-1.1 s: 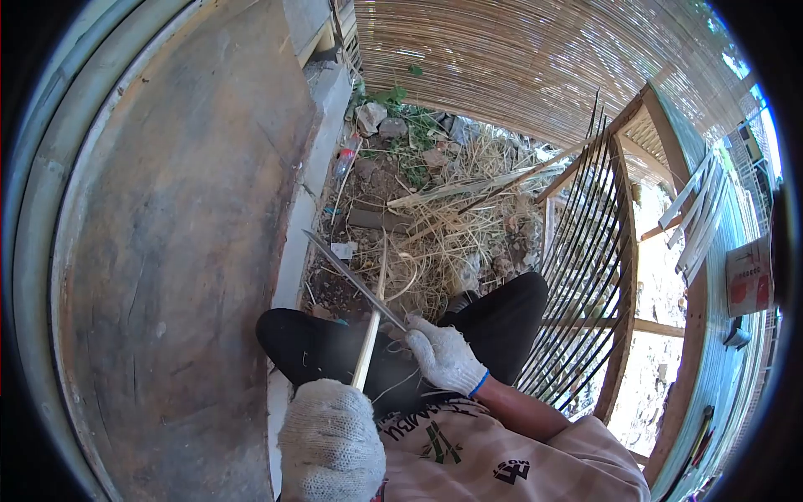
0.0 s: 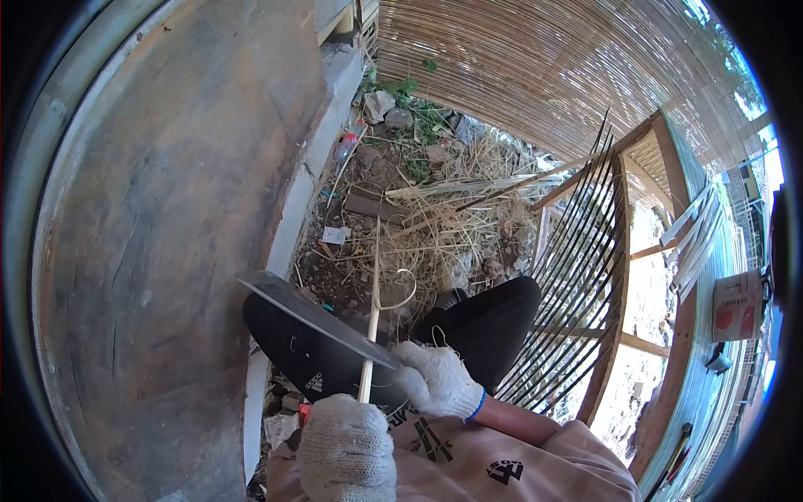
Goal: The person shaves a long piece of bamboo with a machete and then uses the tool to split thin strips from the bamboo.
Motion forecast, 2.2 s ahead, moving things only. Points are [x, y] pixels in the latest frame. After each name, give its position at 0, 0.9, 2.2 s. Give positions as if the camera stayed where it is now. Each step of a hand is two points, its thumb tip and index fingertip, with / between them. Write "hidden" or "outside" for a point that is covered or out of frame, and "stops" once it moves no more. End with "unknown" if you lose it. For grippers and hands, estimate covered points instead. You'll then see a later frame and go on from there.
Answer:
steel machete: [326, 323] [347, 277] [303, 306]
long pale bamboo strip: [374, 320] [358, 321] [343, 318]
left hand: [348, 400]/[327, 428] [317, 406]/[311, 428] [236, 323]/[271, 340]
right hand: [395, 361]/[395, 352] [391, 328]/[387, 328] [368, 357]/[374, 349]

